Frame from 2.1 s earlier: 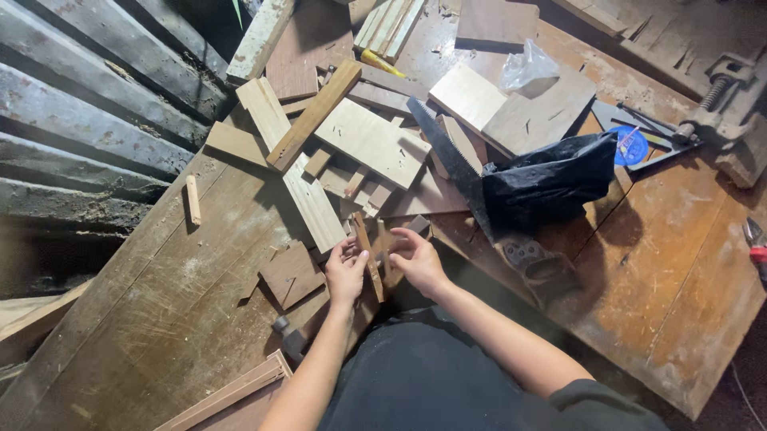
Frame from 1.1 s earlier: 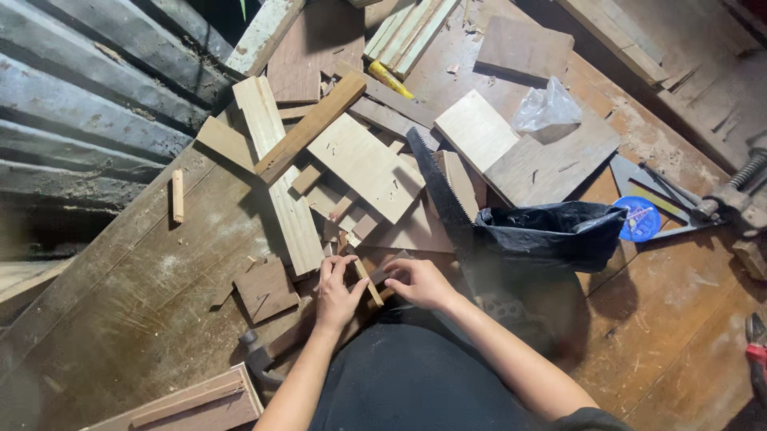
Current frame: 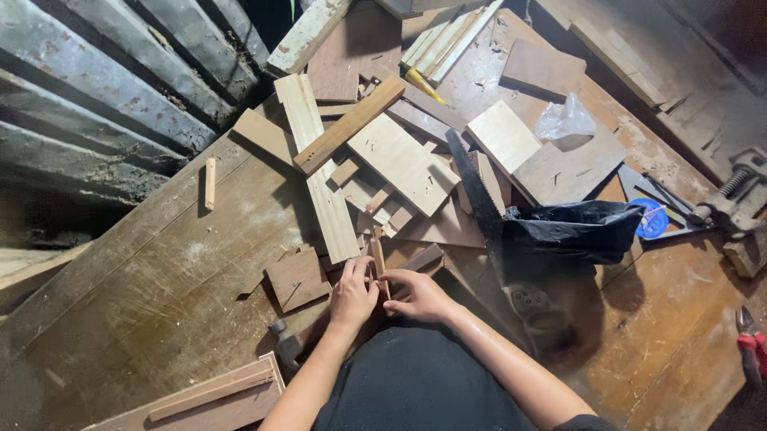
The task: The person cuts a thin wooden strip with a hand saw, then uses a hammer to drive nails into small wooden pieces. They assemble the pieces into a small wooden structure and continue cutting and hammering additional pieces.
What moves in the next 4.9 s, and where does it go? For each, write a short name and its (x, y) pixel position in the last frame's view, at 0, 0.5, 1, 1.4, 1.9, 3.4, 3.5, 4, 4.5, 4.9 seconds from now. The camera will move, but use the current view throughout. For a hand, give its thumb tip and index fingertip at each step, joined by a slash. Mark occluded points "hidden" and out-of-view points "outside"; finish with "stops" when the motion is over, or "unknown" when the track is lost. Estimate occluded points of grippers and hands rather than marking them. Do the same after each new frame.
long thin brown wooden stick: (381, 268) (382, 262) (378, 245) (343, 257) stops
left hand: (374, 281)/(369, 258) (381, 283)/(377, 257) (372, 279)/(378, 261) (402, 287)/(406, 265) (370, 290)/(370, 273) (269, 350)/(262, 356) (274, 337)/(269, 341) (353, 273)/(329, 263) (341, 264)/(328, 256) (329, 268)/(322, 261)
right hand: (387, 307)/(382, 274) (390, 320)/(385, 269) (399, 317)/(399, 274) (405, 313)/(414, 277) (397, 298)/(406, 277) (314, 356)/(306, 345) (321, 342)/(313, 330) (356, 271)/(351, 250) (372, 255)/(372, 244) (397, 231)/(404, 239)

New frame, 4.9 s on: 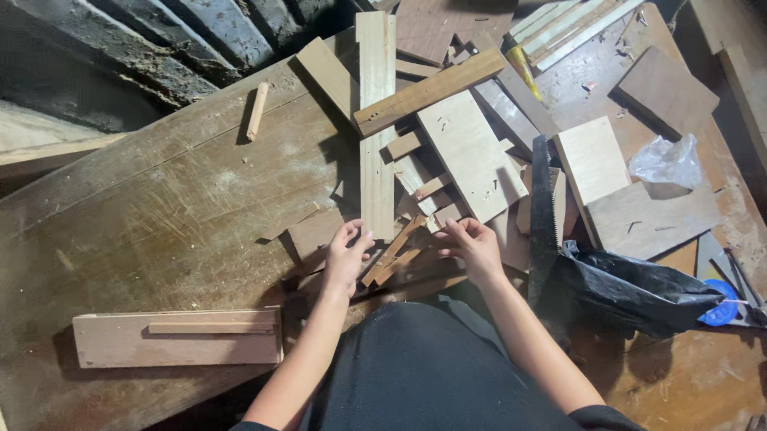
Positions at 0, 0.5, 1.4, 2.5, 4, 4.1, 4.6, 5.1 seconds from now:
brown plywood strip with a nail: (507, 114) (507, 114) (507, 114) (507, 114) (593, 61) (558, 99) (423, 216) (347, 292)
pale board with nailed cross pieces: (471, 156) (471, 156) (471, 156) (439, 142) (464, 145) (441, 165) stops
left hand: (368, 235)/(363, 223) (314, 215)/(314, 213) (434, 258)/(432, 236) (452, 217)/(451, 212) (497, 186)/(498, 177) (496, 182)/(497, 171) (436, 238)/(425, 212) (355, 307)/(346, 278)
right hand: (452, 222)/(456, 233) (408, 236)/(418, 237) (451, 226)/(460, 195) (490, 204)/(484, 189) (591, 133)/(621, 114) (563, 157)/(578, 138) (444, 252)/(430, 238) (357, 327)/(356, 310)

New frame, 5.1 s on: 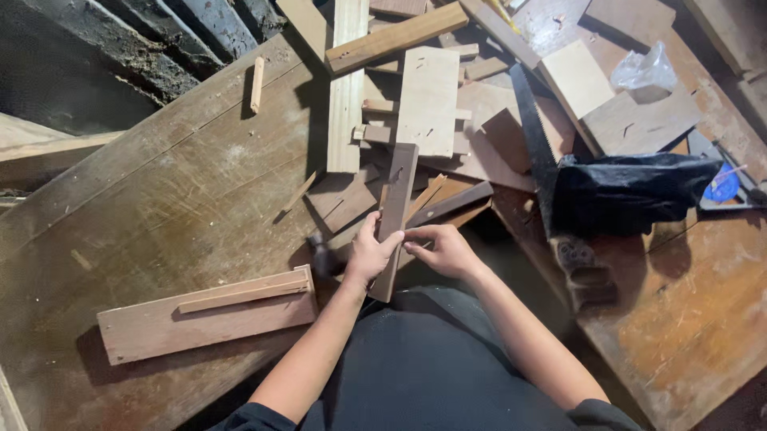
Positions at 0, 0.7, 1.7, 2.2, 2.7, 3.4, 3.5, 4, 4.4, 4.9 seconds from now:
claw hammer with wooden handle: (324, 259) (324, 259) (324, 259) (366, 245) (373, 213) (364, 251) (358, 249) (327, 272) (320, 275) (295, 294)
brown plywood strip with a nail: (393, 218) (415, 296) (441, 300) (405, 346) (312, 338) (300, 332) (301, 328) (308, 327) (291, 333) (285, 328)
left hand: (400, 235)/(384, 216) (410, 334)/(415, 299) (449, 318)/(431, 289) (429, 357)/(393, 344) (320, 358)/(293, 330) (309, 353)/(279, 333) (314, 350)/(279, 336) (326, 346)/(292, 346) (303, 347)/(273, 347) (295, 352)/(273, 345)
right hand: (407, 250)/(401, 239) (443, 309)/(444, 292) (492, 246)/(483, 230) (439, 231)/(429, 205) (465, 228)/(464, 212) (386, 308)/(386, 300) (383, 299)/(382, 293) (371, 298)/(370, 288) (366, 307)/(368, 293) (343, 331)/(346, 308)

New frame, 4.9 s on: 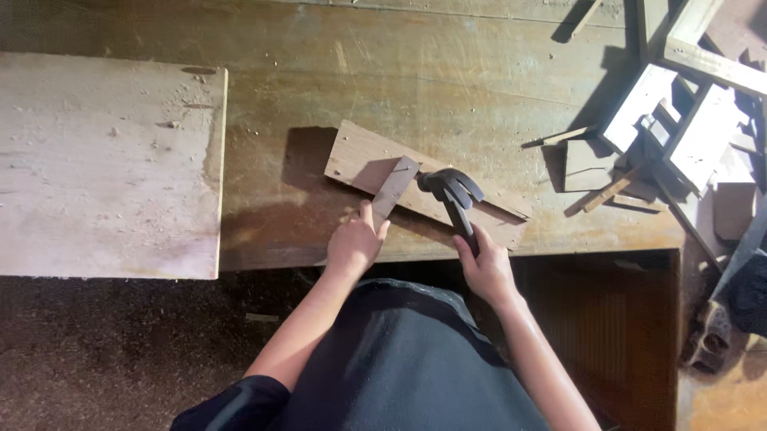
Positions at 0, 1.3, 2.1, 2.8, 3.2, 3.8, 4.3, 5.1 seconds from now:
claw hammer with wooden handle: (445, 183) (477, 191) (451, 196) (437, 193) (448, 165) (423, 177) (427, 152) (420, 145)
brown plywood strip with a nail: (385, 200) (383, 202) (372, 192) (375, 193) (378, 192) (381, 187) (386, 179) (380, 178)
left hand: (385, 225)/(361, 203) (388, 222)/(367, 203) (376, 214)/(348, 195) (377, 214)/(355, 197) (380, 215)/(356, 196) (383, 213)/(360, 190) (381, 207)/(359, 183) (383, 203)/(362, 176)
right hand: (458, 243)/(467, 229) (475, 246)/(477, 242) (459, 251)/(463, 249) (451, 245)/(459, 235) (461, 229)/(474, 207) (442, 225)/(453, 210) (443, 204)/(455, 194) (444, 190)/(456, 187)

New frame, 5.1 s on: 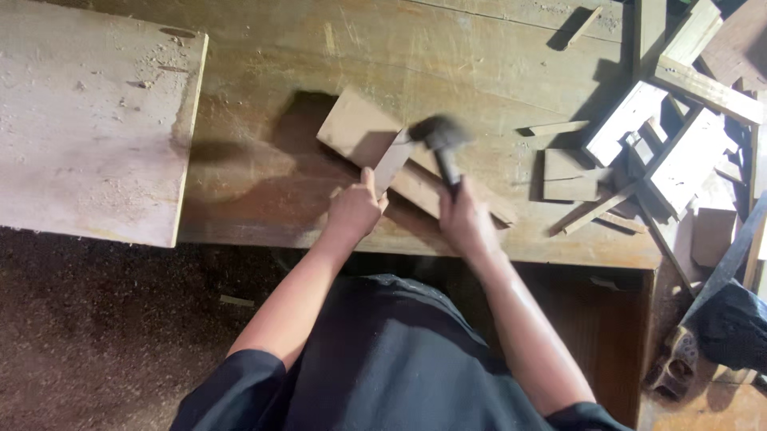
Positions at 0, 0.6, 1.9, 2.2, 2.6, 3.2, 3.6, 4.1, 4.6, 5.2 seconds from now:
claw hammer with wooden handle: (439, 133) (531, 89) (447, 163) (439, 174) (446, 179) (478, 174) (474, 154) (473, 156) (490, 149) (515, 180)
brown plywood strip with a nail: (386, 171) (387, 171) (380, 195) (378, 201) (371, 203) (395, 209) (426, 198) (410, 190) (393, 197) (394, 187)
left hand: (387, 195)/(368, 168) (383, 196)/(363, 169) (384, 212)/(362, 188) (381, 213)/(362, 192) (376, 214)/(361, 191) (394, 234)/(384, 201) (423, 222)/(412, 193) (410, 202)/(417, 172) (394, 204)/(417, 191) (394, 191)/(417, 188)
right hand: (453, 183)/(464, 181) (508, 192)/(513, 183) (455, 242)/(463, 208) (453, 248)/(462, 216) (454, 248)/(465, 213) (483, 241)/(498, 211) (485, 220)/(498, 192) (487, 236)/(493, 194) (520, 244)/(514, 218) (555, 181)/(553, 180)

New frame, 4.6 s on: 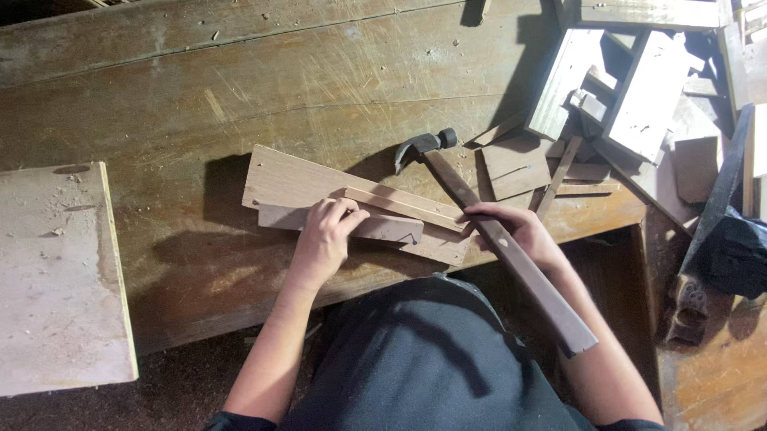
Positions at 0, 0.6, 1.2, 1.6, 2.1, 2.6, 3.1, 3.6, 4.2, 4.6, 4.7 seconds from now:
claw hammer with wooden handle: (424, 146) (438, 198) (439, 218) (373, 224) (333, 217) (328, 215) (336, 221) (329, 225) (306, 235) stops
brown plywood strip with a nail: (342, 224) (340, 213) (317, 211) (333, 216) (332, 222) (334, 213) (340, 212) (324, 225) stops
left hand: (346, 229)/(364, 211) (341, 216)/(364, 206) (322, 229)/(315, 195) (338, 241)/(333, 200) (357, 199)/(345, 167) (355, 200)/(339, 165) (354, 200)/(341, 166) (333, 176)/(329, 169) (310, 169)/(310, 163) (305, 170)/(299, 160) (305, 171)/(297, 159)
right hand: (481, 242)/(470, 213) (479, 190)/(480, 186) (480, 215)/(474, 200) (380, 225)/(389, 202) (351, 214)/(360, 178) (452, 246)/(430, 206) (463, 283)/(432, 241) (452, 281)/(423, 242) (422, 317)/(397, 273) (521, 419)/(472, 340) (531, 420)/(477, 341)

